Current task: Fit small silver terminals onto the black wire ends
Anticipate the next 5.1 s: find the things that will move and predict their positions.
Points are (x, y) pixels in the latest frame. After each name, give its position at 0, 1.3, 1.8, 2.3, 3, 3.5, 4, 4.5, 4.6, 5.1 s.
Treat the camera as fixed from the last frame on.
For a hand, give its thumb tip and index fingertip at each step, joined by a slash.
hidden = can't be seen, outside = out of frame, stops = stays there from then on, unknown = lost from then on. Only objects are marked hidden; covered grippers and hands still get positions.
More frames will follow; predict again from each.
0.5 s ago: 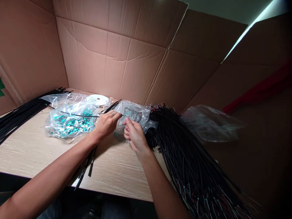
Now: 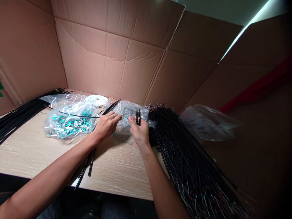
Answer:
thin black wire: (90, 117) (91, 117) (91, 117) (91, 118) (91, 119) (76, 116) (82, 115) (88, 114) (90, 113) (92, 110)
small black thread snips: hidden (135, 119) (140, 118) (162, 119) (162, 120) (142, 112) (117, 102) (136, 121) stops
left hand: (118, 118)/(121, 120) (119, 119)/(120, 124) (120, 119)/(122, 122) (122, 119)/(123, 115) (123, 121)/(122, 120) (121, 119)/(124, 123) unknown

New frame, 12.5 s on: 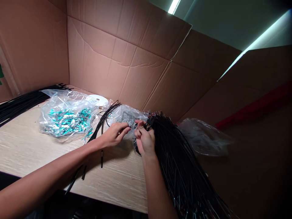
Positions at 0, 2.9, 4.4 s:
thin black wire: (107, 122) (103, 126) (114, 127)
small black thread snips: (148, 126) (144, 125) (140, 126)
left hand: (131, 128)/(126, 134) (126, 127)/(124, 133) (129, 126)/(130, 118)
right hand: (139, 120)/(138, 123) (132, 122)/(134, 121) (130, 124)/(133, 127)

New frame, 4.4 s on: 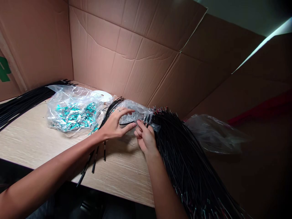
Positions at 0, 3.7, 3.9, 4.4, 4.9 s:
thin black wire: (120, 123) (107, 119) (107, 120) (107, 119) (128, 124)

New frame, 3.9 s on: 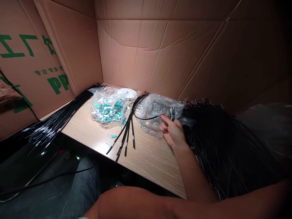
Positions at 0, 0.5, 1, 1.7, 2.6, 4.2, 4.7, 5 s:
thin black wire: (135, 115) (135, 114) (156, 118) (137, 113) (133, 115) (133, 111) stops
right hand: (159, 115)/(165, 117) (160, 116)/(164, 117) (164, 114)/(167, 120) (165, 114)/(164, 116) (158, 117)/(159, 118) unknown

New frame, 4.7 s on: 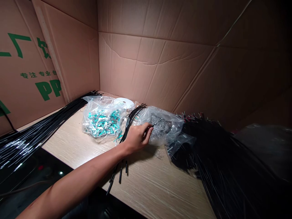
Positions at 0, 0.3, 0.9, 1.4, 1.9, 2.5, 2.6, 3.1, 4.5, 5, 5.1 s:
small black thread snips: hidden hidden (168, 135) (170, 135) (162, 137) (170, 135) (170, 135) (162, 133) (171, 137) (168, 133) (166, 133)
left hand: (153, 129)/(153, 131) (152, 129)/(153, 129) (152, 134)/(152, 136) (152, 128)/(153, 132) (152, 133)/(149, 140) (152, 133)/(150, 135) (151, 131)/(150, 132) (153, 125)/(152, 132) (150, 130)/(151, 132) (155, 134)/(154, 138) (153, 135)/(152, 138)

